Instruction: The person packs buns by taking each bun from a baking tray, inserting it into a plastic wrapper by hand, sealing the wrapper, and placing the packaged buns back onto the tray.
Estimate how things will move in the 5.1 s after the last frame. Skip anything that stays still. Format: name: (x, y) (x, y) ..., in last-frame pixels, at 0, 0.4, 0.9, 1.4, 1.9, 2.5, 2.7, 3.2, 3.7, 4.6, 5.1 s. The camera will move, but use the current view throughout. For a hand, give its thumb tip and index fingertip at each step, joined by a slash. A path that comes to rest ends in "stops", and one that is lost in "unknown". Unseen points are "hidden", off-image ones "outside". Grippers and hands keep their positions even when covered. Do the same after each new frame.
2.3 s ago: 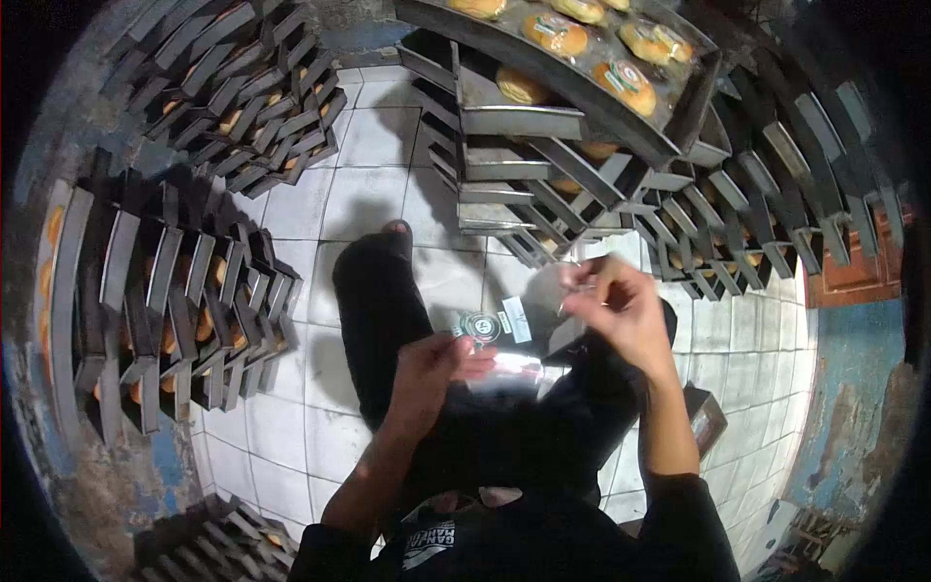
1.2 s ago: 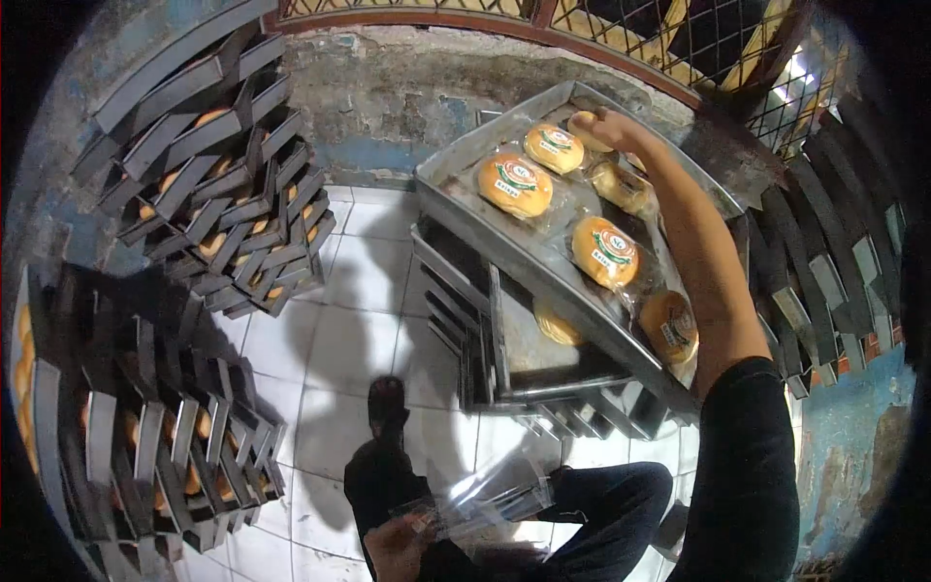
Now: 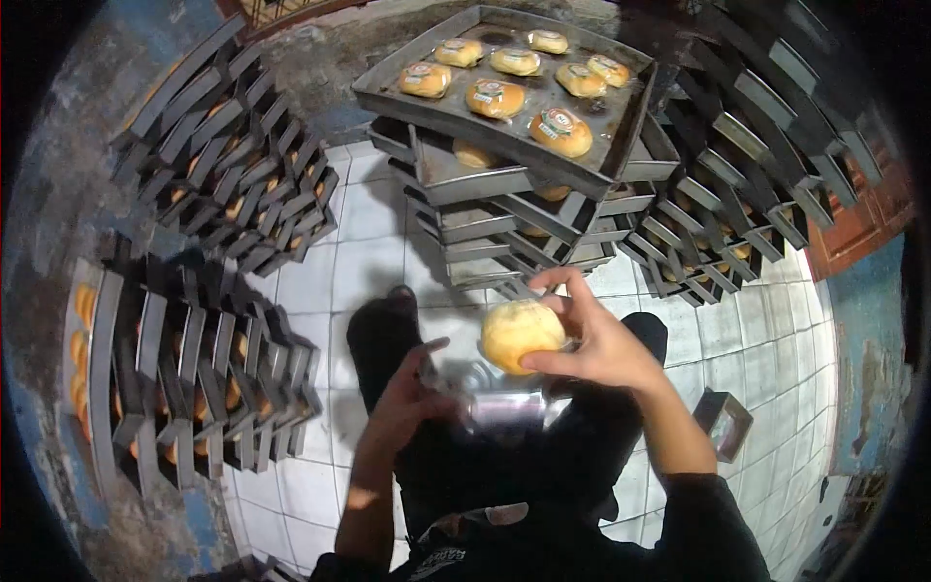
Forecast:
round golden bun: (522, 336) (481, 421) (468, 339) (391, 348) (352, 371) (397, 377) (402, 377) (406, 387) (421, 418) (493, 15) (502, 8)
clear printed plastic wrapper: (473, 381) (476, 437) (469, 345) (393, 367) (357, 382) (390, 370) (398, 374) (403, 386) (419, 417) (493, 15) (502, 8)
left hand: (447, 386)/(446, 360) (478, 448)/(492, 409) (429, 366)/(449, 346) (346, 350)/(371, 310) (310, 374)/(353, 335) (378, 379)/(368, 360) (383, 377)/(377, 373) (396, 430)/(392, 433) (406, 426)/(396, 417) (389, 403)/(377, 398) (360, 323)/(354, 319)
right hand: (528, 361)/(533, 290) (521, 439)/(494, 392) (477, 387)/(470, 372) (434, 436)/(419, 406) (426, 406)/(411, 385) (431, 365)/(426, 355) (440, 370)/(436, 365) (466, 393)/(469, 390) (471, 420)/(450, 411) (591, 100)/(633, 77) (603, 165)/(590, 174)

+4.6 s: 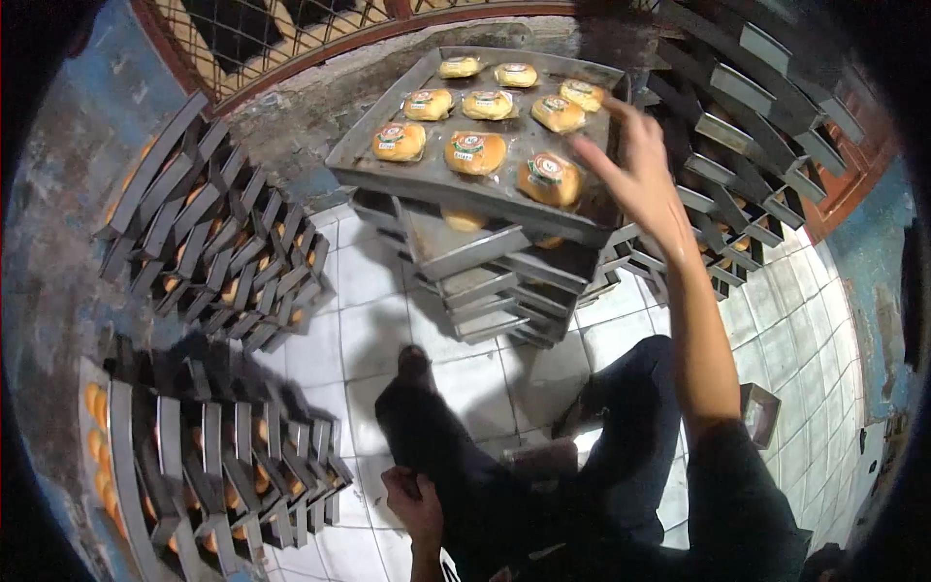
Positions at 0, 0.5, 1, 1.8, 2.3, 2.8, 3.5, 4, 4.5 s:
metal baking tray: (484, 128) (489, 126) (551, 155) (681, 497) (672, 483) (681, 466) (679, 443) (662, 424) (662, 424)
round golden bun: (460, 67) (466, 55) (563, 26) (727, 469) (719, 471) (734, 451) (733, 426) hidden hidden
clear printed plastic wrapper: (460, 67) (466, 55) (563, 26) (727, 469) (719, 471) (734, 451) (733, 426) hidden hidden
stack of plastic wrappers: (541, 460) (541, 460) (541, 460) (541, 460) (541, 460) (541, 460) (541, 460) (490, 478) (512, 455)
left hand: (423, 479)/(409, 476) (378, 405)/(372, 403) (335, 400)/(334, 401) (340, 401)/(336, 400) (358, 397)/(345, 393) (361, 391)/(350, 391) (430, 417)/(431, 403) (475, 476)/(484, 441) (470, 473)/(483, 451)
right hand: (580, 147)/(617, 108) (600, 211)/(587, 221) (680, 371)/(676, 380) (622, 571)/(638, 562) (617, 522)/(625, 521) (621, 486)/(623, 483) (638, 492)/(653, 483) (528, 485)/(535, 475) (498, 475)/(499, 462)

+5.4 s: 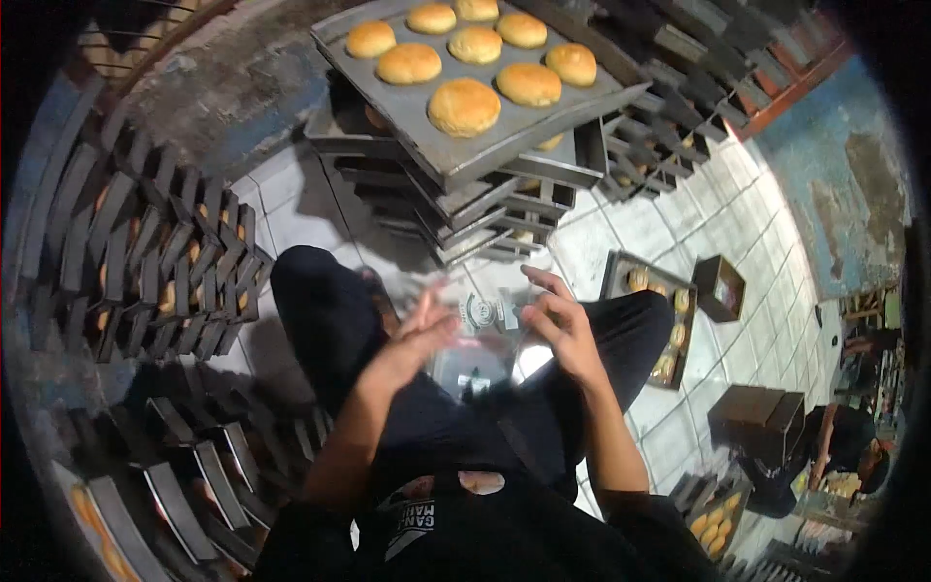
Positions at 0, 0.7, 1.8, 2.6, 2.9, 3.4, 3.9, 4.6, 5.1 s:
round golden bun: (464, 106) (464, 106) (472, 89) (515, 199) (509, 224) (478, 301) (467, 355) (349, 253) (335, 258)
clear printed plastic wrapper: (484, 313) (429, 235) (362, 226) (394, 242) (394, 249) (451, 374) (465, 377) (355, 270) (342, 274)
left hand: (456, 320)/(447, 289) (357, 265)/(362, 254) (301, 256)/(315, 243) (369, 277)/(380, 260) (366, 282)/(375, 266) (414, 379)/(445, 313) (452, 386)/(480, 342) (270, 252)/(326, 206) (267, 251)/(312, 212)
right hand: (526, 315)/(531, 325) (490, 117)/(503, 92) (450, 69)/(462, 32) (541, 230)/(529, 127) (518, 221)/(495, 146) (492, 329)/(472, 241) (510, 390)/(482, 337) (359, 365)/(347, 334) (383, 432)/(365, 414)

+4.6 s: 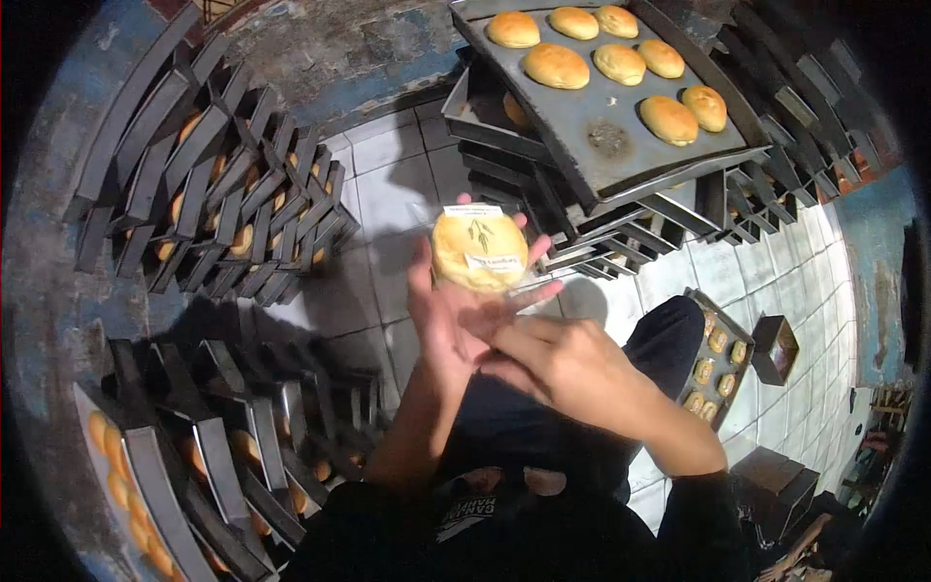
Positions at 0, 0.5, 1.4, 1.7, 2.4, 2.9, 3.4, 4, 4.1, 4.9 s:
round golden bun: (479, 249) (458, 248) (480, 308) (485, 367) (485, 353) (458, 339) (544, 301) (603, 150) stops
clear printed plastic wrapper: (479, 266) (456, 264) (480, 302) (486, 363) (485, 351) (460, 337) (539, 301) (605, 148) stops
left hand: (413, 237)/(477, 201) (401, 231)/(455, 201) (443, 308)/(439, 289) (430, 325)/(425, 331) (448, 369)/(445, 375) (430, 361)/(431, 366) (434, 327)/(440, 325) (423, 365)/(423, 361) (442, 343)/(443, 338) (536, 338)/(515, 300)
right hand: (497, 377)/(490, 343) (502, 444)/(494, 426) (505, 296)/(508, 288) (527, 309)/(529, 309) (524, 353)/(527, 352) (500, 325)/(499, 320) (571, 295)/(566, 256) (611, 310)/(620, 316) (570, 366)/(595, 362) (603, 349)/(599, 349)

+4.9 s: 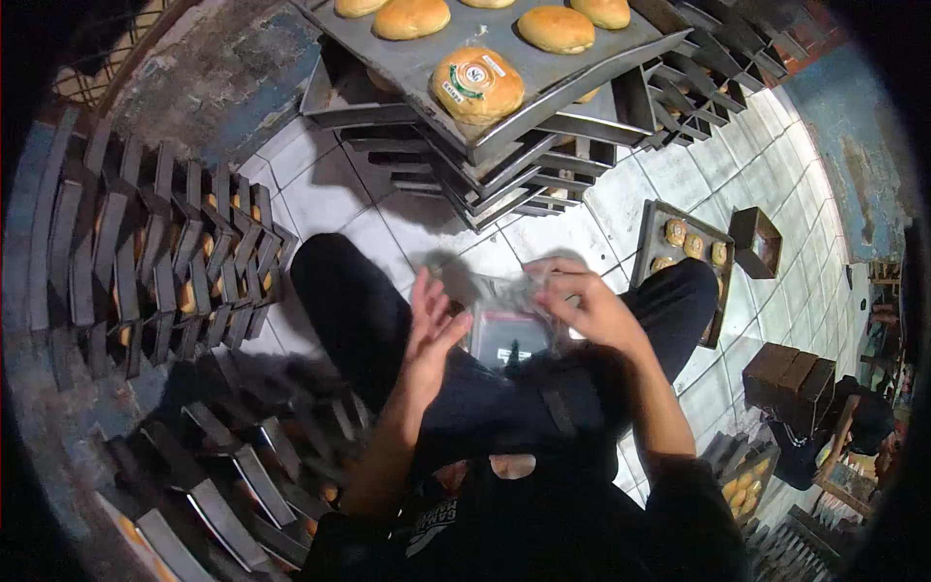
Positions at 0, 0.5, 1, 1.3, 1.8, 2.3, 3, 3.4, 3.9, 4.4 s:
round golden bun: (556, 29) (556, 29) (548, 31) (548, 9) (543, 199) (515, 335) (491, 345) (491, 219) (393, 242) (331, 274)
clear printed plastic wrapper: (502, 298) (500, 245) (408, 234) (393, 217) (433, 240) (501, 362) (494, 345) (490, 222) (402, 258) (347, 284)
left hand: (462, 315)/(435, 277) (442, 279)/(455, 274) (377, 267)/(381, 250) (356, 256)/(366, 245) (405, 267)/(421, 256) (486, 378)/(508, 334) (497, 354)/(506, 308) (438, 273)/(456, 233) (310, 247)/(370, 190) (262, 290)/(319, 229)
right hand: (543, 305)/(540, 306) (586, 206)/(630, 201) (535, 10)/(574, 9) (539, 19)/outside (558, 264)/(553, 123) (560, 376)/(523, 296) (529, 366)/(521, 328) (507, 274)/(497, 255) (427, 374)/(410, 344) (400, 330)/(385, 307)

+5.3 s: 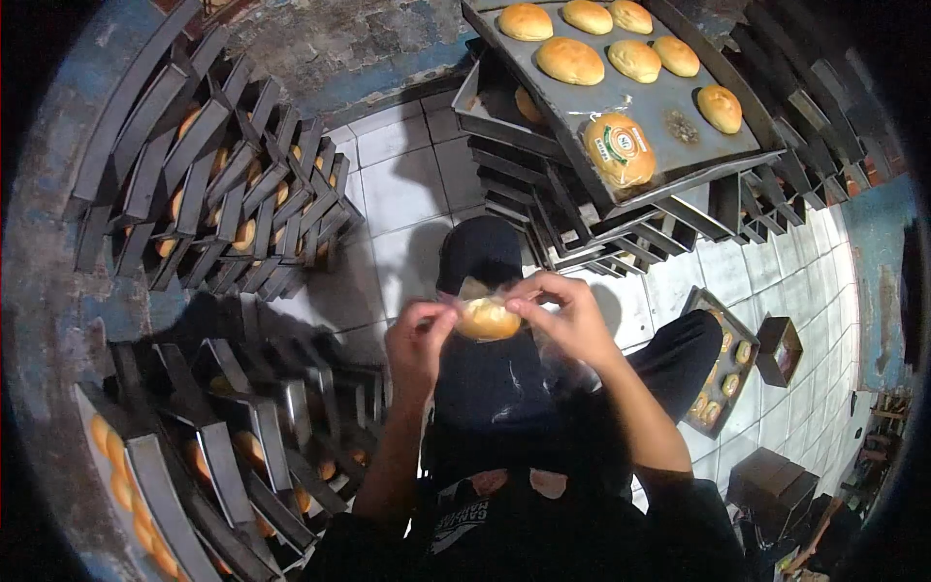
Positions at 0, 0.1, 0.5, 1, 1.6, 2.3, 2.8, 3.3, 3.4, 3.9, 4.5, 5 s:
round golden bun: (487, 319) (499, 344) (486, 331) (490, 356) (678, 125) stops
clear printed plastic wrapper: (487, 313) (498, 344) (486, 329) (490, 356) (679, 123) stops
round golden bun: (719, 109) (719, 109) (719, 109) (719, 109) (719, 109) (719, 109) (719, 109) (717, 108) (716, 108) (700, 239) (611, 364) (620, 294)
clear printed plastic wrapper: hidden hidden hidden hidden hidden (550, 358) (595, 310) (536, 284) (538, 282) (560, 273) (582, 412) (611, 304)
left hand: (448, 317)/(449, 312) (440, 324)/(439, 327) (448, 360)/(442, 369) (457, 360)/(447, 350) (464, 349)/(450, 337) (529, 358)/(522, 321) (550, 313)/(559, 316) (508, 293)/(507, 281) (507, 291)/(506, 279) (532, 282)/(535, 276) (568, 398)/(591, 358) (568, 320)/(540, 273)
right hand: (516, 311)/(511, 296) (533, 310)/(528, 298) (529, 346)/(530, 338) (530, 360)/(512, 341) (737, 161)/(754, 147) (575, 375)/(584, 373) (668, 294)/(699, 294) (714, 80)/(730, 98) (714, 82)/(731, 88) (739, 221)/(703, 182) (640, 403)/(638, 326) (633, 337)/(623, 324)

